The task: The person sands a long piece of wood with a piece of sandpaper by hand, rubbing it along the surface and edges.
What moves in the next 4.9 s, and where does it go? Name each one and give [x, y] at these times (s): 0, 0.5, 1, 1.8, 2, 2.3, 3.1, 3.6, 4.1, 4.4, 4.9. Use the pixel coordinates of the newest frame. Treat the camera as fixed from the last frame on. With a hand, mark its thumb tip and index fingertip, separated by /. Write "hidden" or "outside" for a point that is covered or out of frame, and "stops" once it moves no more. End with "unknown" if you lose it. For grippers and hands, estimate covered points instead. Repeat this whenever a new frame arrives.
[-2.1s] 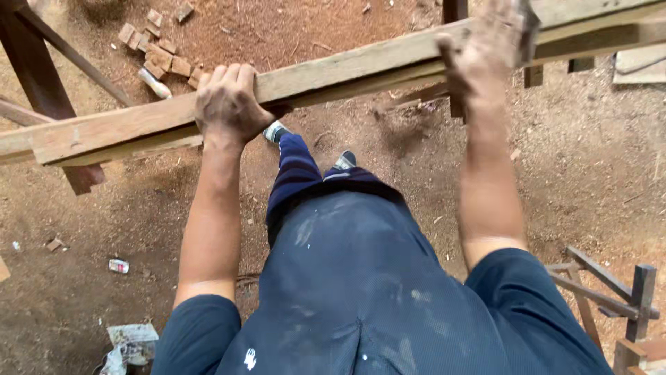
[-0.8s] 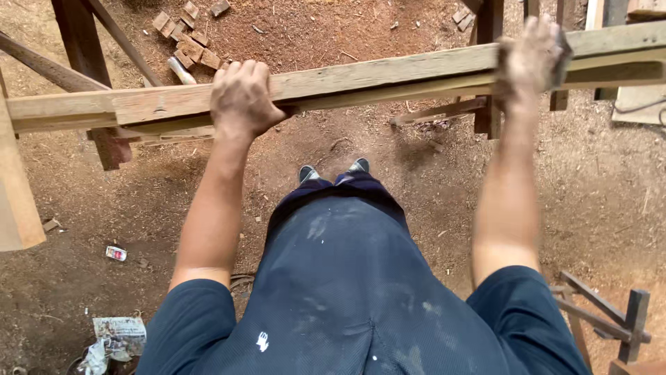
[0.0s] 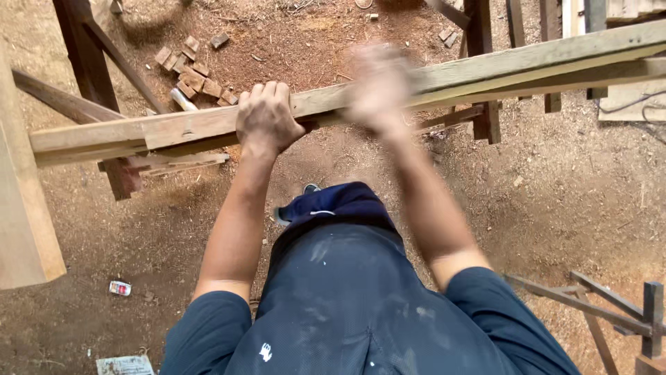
folded piece of sandpaper: [393, 78] [501, 61] [519, 51] [468, 63] [355, 95] [568, 71] [452, 98] [523, 93] [617, 102] [476, 104] [578, 79]
long pale wooden beam: [401, 87] [400, 85] [400, 84] [422, 90] [402, 95] [401, 99] [402, 104] [372, 120] [354, 110] [348, 115] [354, 122]
left hand: [300, 110]/[279, 100] [307, 112]/[290, 99] [324, 111]/[291, 95] [316, 117]/[290, 89] [334, 133]/[327, 67] [378, 134]/[380, 63] [403, 117]/[397, 93] [398, 120]/[400, 105] [391, 114]/[389, 98] [389, 115]/[383, 101] [362, 126]/[356, 112]
right hand: [366, 81]/[366, 65] [453, 51]/[473, 25] [455, 50]/[476, 24] [442, 62]/[460, 46] [359, 98]/[366, 65] [558, 56]/[555, 49] [439, 137]/[458, 82] [497, 90]/[494, 74] [559, 101]/[595, 77] [444, 134]/[445, 94] [469, 118]/[505, 64]

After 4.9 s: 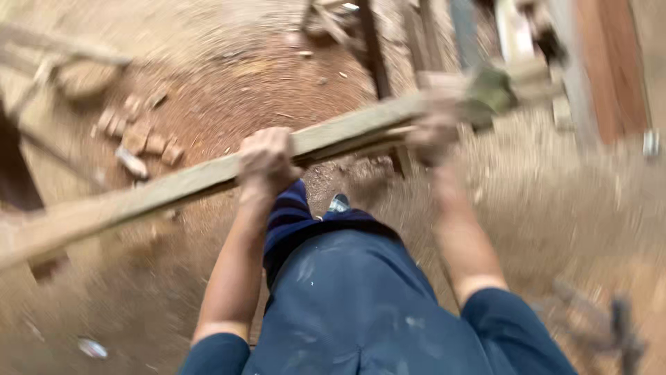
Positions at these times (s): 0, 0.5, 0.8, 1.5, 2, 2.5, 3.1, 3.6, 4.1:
folded piece of sandpaper: [487, 94] [507, 92] [517, 100] [372, 122] [377, 120] [496, 89] [495, 81] [577, 86] [395, 95]
long pale wooden beam: [286, 151] [315, 132] [319, 136] [324, 135] [328, 132] [327, 135] [328, 134] [321, 135] [321, 127]
left hand: [296, 154]/[287, 142] [331, 142]/[302, 114] [323, 134]/[313, 120] [335, 146]/[310, 129] [332, 140]/[318, 121] [328, 141]/[319, 124] [346, 152]/[317, 128] [323, 126]/[311, 127] [341, 141]/[312, 124]
right hand: [393, 139]/[421, 84] [460, 104]/[529, 66] [483, 111]/[534, 83] [404, 111]/[408, 91] [451, 95]/[456, 88] [484, 92]/[470, 92] [495, 85]/[489, 72] [568, 67]/[579, 60] [410, 99]/[398, 95]

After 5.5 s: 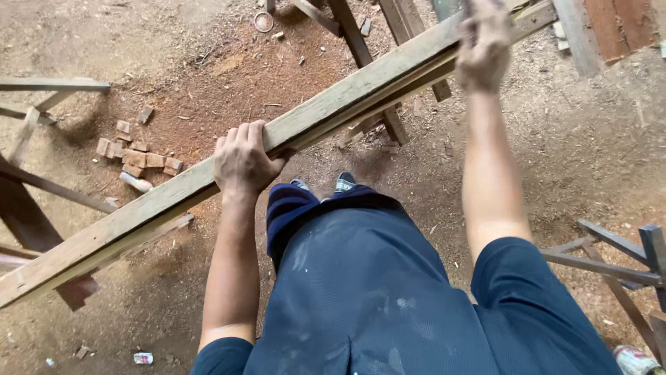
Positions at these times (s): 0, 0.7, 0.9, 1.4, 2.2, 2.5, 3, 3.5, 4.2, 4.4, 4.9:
folded piece of sandpaper: [479, 16] [460, 47] [271, 135] [356, 70] [241, 146] [390, 59] [382, 60] [384, 54] [306, 95] [271, 123] [279, 121]
left hand: [292, 149]/[260, 125] [258, 171]/[215, 164] [252, 164]/[215, 166] [258, 167]/[215, 164] [252, 163]/[217, 164] [261, 168]/[218, 164] [259, 169]/[218, 159] [261, 166]/[223, 158] [256, 166]/[216, 161] [247, 161]/[216, 154] [257, 170]/[215, 161]
right hand: [462, 18]/[456, 6] [436, 52]/[441, 28] [279, 154]/[273, 141] [340, 91]/[338, 83] [246, 202]/[243, 145] [349, 84]/[364, 55] [328, 103]/[361, 45] [334, 101]/[351, 54] [291, 150]/[295, 107] [281, 158]/[274, 123] [272, 177]/[266, 134]

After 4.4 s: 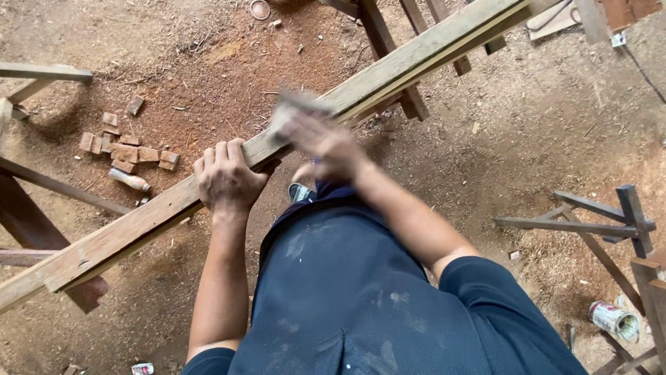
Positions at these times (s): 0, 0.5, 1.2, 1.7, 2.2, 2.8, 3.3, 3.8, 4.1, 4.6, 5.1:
folded piece of sandpaper: [295, 115] [306, 112] [394, 66] outside outside [493, 18] [403, 63] [366, 98] [532, 8] [525, 4] [519, 1]
long pale wooden beam: [297, 127] [293, 132] [304, 125] [310, 125] [311, 130] stops
left hand: [269, 154]/[239, 147] [280, 163]/[238, 155] [345, 147]/[323, 95] [348, 135]/[333, 96] [354, 138]/[335, 99] [353, 136]/[336, 97] [351, 133]/[331, 97] [345, 121]/[325, 111] [355, 128]/[326, 110] stops
right hand: [305, 150]/[297, 115] [301, 169]/[293, 125] [384, 94]/[381, 69] outside/[492, 14] outside [491, 17]/[492, 5] [391, 91]/[387, 45] [356, 152]/[344, 84] [466, 12]/outside outside [488, 8]/outside

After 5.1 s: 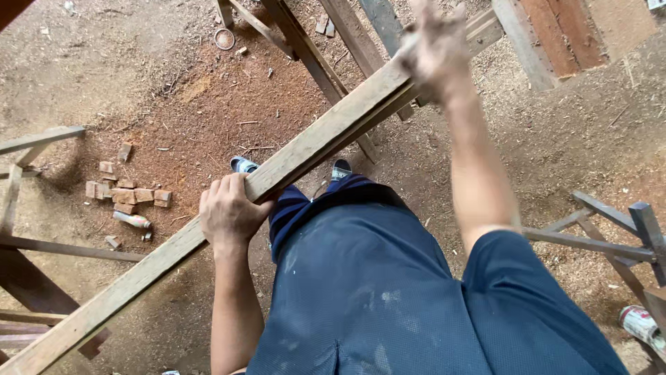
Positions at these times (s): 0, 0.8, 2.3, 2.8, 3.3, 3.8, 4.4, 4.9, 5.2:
folded piece of sandpaper: [421, 44] [436, 39] [269, 164] [403, 53] [269, 135] [287, 123] [183, 211] [387, 44] [248, 168]
long pale wooden beam: [255, 185] [254, 187] [249, 181] [195, 219] [195, 219] [194, 202] [264, 156] [270, 145] [263, 155]
left hand: [280, 194]/[246, 179] [280, 193]/[241, 184] [262, 187]/[239, 180] [190, 233]/[128, 218] [150, 246]/[112, 240] [60, 281]/[66, 295] [90, 261]/[99, 258] [87, 264]/[87, 260] [104, 246]/[106, 244]
right hand: [391, 56]/[403, 2] [374, 52]/[409, 22] [265, 228]/[242, 159] [382, 55]/[398, 22] [254, 156]/[256, 103] [278, 149]/[259, 120] [163, 278]/[143, 216] [354, 49]/[377, 10] [224, 222]/[219, 164]

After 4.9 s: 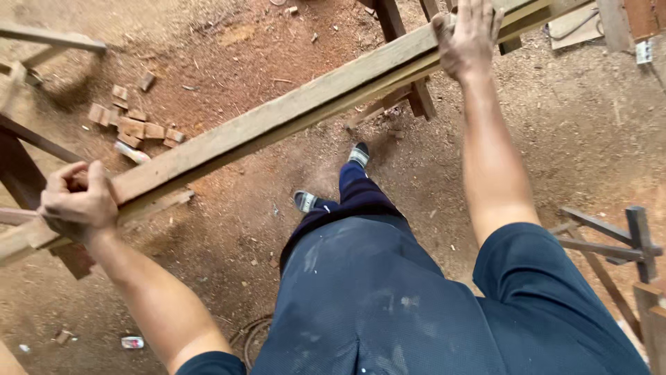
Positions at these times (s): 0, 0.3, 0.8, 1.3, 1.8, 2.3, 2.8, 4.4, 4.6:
folded piece of sandpaper: [460, 23] [291, 113] [504, 17] [494, 21] [400, 97] [366, 102] [339, 104] [291, 100] [439, 44]
long pale wooden beam: [302, 104] [294, 112] [299, 124] [302, 130] [269, 166] [224, 202] [224, 202] [290, 111] [281, 114]
left hand: [88, 175]/[86, 172] [116, 158]/[114, 159] [316, 149]/[303, 104] [317, 147]/[281, 127] [314, 156]/[285, 140] outside/[365, 352] outside [288, 142]/[257, 109] [291, 135]/[257, 112]
right hand: [428, 19]/outside [255, 161]/[261, 101] [460, 12]/outside [460, 22]/[476, 8] [356, 129]/[364, 73] [326, 137]/[331, 85] [306, 133]/[311, 83] [275, 140]/[282, 87] [429, 27]/[423, 27]

